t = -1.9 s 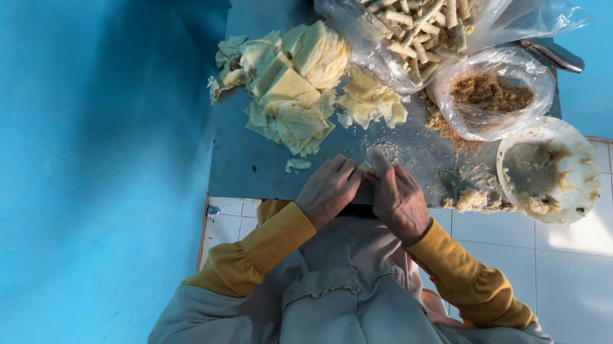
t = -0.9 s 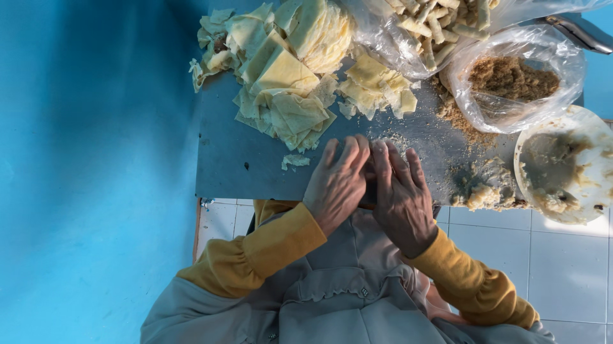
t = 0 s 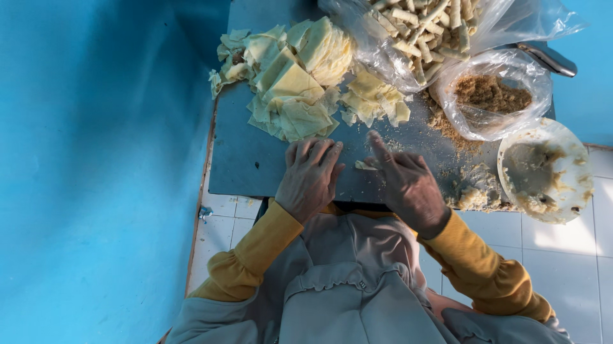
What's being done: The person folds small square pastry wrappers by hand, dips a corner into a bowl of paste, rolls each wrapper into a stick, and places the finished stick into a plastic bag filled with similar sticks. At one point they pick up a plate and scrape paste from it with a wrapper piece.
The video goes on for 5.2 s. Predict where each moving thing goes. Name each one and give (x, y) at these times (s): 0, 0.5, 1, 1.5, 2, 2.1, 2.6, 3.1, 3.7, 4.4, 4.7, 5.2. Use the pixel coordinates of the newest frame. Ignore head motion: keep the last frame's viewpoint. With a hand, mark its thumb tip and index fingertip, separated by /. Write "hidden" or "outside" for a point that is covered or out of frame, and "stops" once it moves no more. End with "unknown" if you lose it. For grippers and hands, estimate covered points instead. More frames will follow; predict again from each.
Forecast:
small pale yellow pastry wrapper: hidden hidden hidden (306, 115) (316, 117) (315, 115) (325, 121) (366, 165) (373, 177) (371, 180) stops
left hand: (341, 166)/(339, 144) (342, 167)/(339, 147) (339, 163)/(338, 143) (340, 164)/(339, 152) (313, 139)/(310, 124) (314, 127)/(301, 104) (317, 116)/(311, 107) (311, 146)/(322, 129) (351, 203)/(359, 184) (349, 207)/(360, 189) stops
right hand: (385, 171)/(378, 133) (390, 158)/(389, 119) (393, 117)/(394, 81) (324, 89)/(318, 42) (325, 103)/(325, 58) (331, 105)/(330, 64) (340, 118)/(349, 68) (369, 162)/(356, 109) (502, 208)/(479, 181) (477, 225)/(445, 210) (483, 229)/(461, 197) (491, 242)/(466, 207)

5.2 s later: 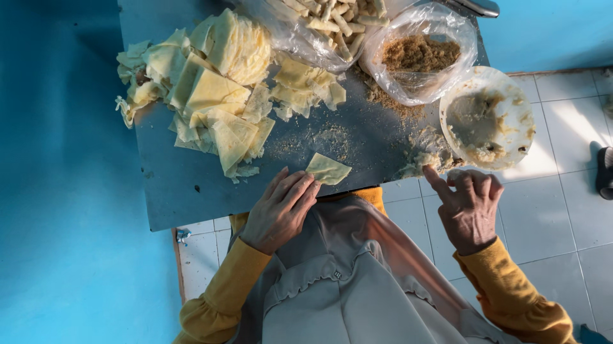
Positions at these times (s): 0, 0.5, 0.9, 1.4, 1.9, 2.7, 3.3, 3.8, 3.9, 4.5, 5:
left hand: (313, 200)/(318, 180) (312, 199)/(321, 180) (311, 202)/(319, 181) (310, 198)/(316, 183) (309, 183)/(301, 176) (314, 179)/(307, 179) (318, 190)/(322, 173) (320, 191)/(322, 176) (321, 192)/(322, 178) (321, 186)/(320, 176) (318, 171)/(317, 164)
right hand: (455, 197)/(425, 170) (339, 171)/(319, 154) (350, 156)/(336, 131) (422, 69)/(408, 71) (408, 28)/(409, 23) (355, 167)/(357, 155) (354, 163)/(346, 146) (349, 171)/(348, 142) (344, 178)/(349, 153) (338, 169)/(328, 148) (337, 169)/(317, 141)

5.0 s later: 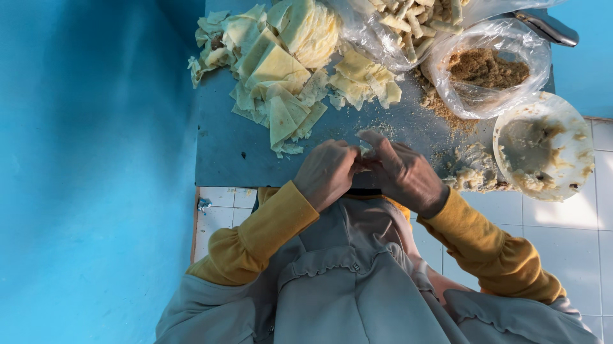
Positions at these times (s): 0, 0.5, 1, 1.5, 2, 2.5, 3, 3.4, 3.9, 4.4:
left hand: (354, 165)/(354, 157) (353, 184)/(359, 166) (349, 162)/(360, 158) (353, 166)/(357, 162) (350, 176)/(356, 163) (349, 166)/(354, 156) (353, 177)/(349, 159) (369, 166)/(351, 137) (278, 139)/(271, 110) (283, 133)/(276, 125)
right hand: (375, 165)/(363, 133) (375, 171)/(375, 153) (379, 165)/(392, 140) (381, 167)/(376, 134) (375, 166)/(376, 149) (374, 165)/(390, 138) (376, 174)/(377, 146) (382, 167)/(376, 127) (374, 170)/(378, 113) (411, 60)/(398, 31)

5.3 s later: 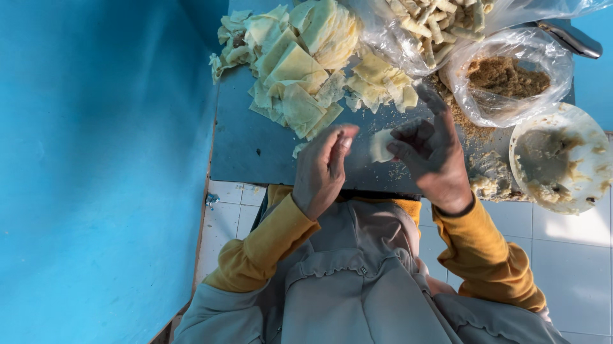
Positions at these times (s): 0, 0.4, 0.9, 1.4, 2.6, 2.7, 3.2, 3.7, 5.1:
small pale yellow pastry wrapper: (382, 146) (377, 166) (375, 165) (370, 167) (369, 166) (371, 166) (372, 164) (374, 164) (377, 161)
left hand: (351, 139)/(354, 128) (371, 160)/(378, 162) (356, 192)/(362, 176) (353, 194)/(359, 178) (355, 194)/(362, 180) (355, 194)/(360, 178) (352, 189)/(355, 177) (356, 176)/(344, 165) (362, 186)/(371, 167)
right hand: (389, 152)/(415, 93) (392, 167)/(406, 106) (482, 179)/(470, 158) (496, 234)/(469, 197) (393, 173)/(369, 151) (399, 174)/(381, 152) (488, 77)/(487, 65) (461, 142)/(449, 121) (406, 161)/(396, 145)

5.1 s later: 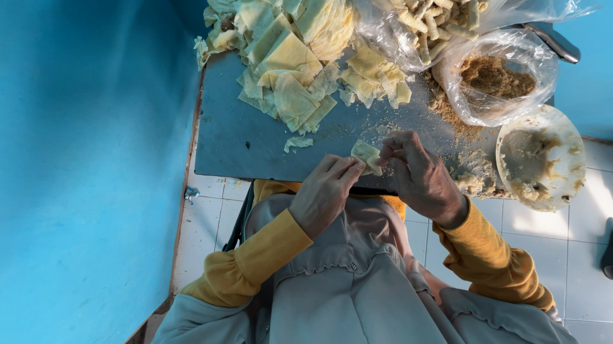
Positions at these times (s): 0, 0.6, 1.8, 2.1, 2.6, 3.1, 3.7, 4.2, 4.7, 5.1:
small pale yellow pastry wrapper: hidden hidden hidden hidden hidden hidden (295, 101) (301, 106) (308, 106) (327, 110)
left hand: (351, 182)/(362, 163) (352, 170)/(358, 160) (356, 167)/(357, 157) (347, 161)/(353, 150) (351, 167)/(353, 156) (366, 171)/(352, 134) (288, 125)/(282, 102) (285, 121)/(283, 101) (293, 104)/(296, 95) (340, 112)/(323, 97)
right hand: (397, 158)/(388, 142) (369, 170)/(367, 148) (377, 162)/(374, 141) (377, 152)/(392, 120) (380, 162)/(383, 137) (367, 171)/(367, 133) (390, 78)/(404, 36) (314, 94)/(306, 61) (325, 112)/(325, 62) (350, 101)/(374, 40)

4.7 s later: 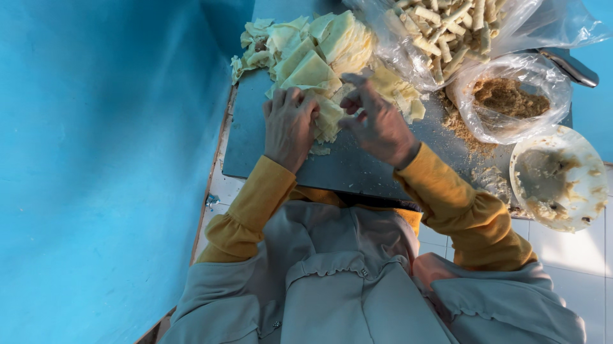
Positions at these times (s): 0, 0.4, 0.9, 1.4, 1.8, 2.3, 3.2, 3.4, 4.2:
small pale yellow pastry wrapper: (328, 118) (345, 122) (382, 162) (377, 174) (377, 177) stops
left hand: (313, 117)/(317, 108) (357, 124)/(342, 110) (368, 179)/(371, 171) (358, 189)/(370, 177) (356, 192)/(368, 180) (360, 196)/(372, 184) (361, 195)/(370, 184) (359, 194)/(369, 185) (365, 198)/(367, 190)
right hand: (343, 125)/(345, 79) (367, 115)/(391, 61) (443, 172)/(434, 158) (507, 229)/(480, 202) (501, 231)/(474, 217) (395, 184)/(378, 158) (399, 197)/(383, 176) (486, 122)/(465, 122) (397, 168)/(399, 161)

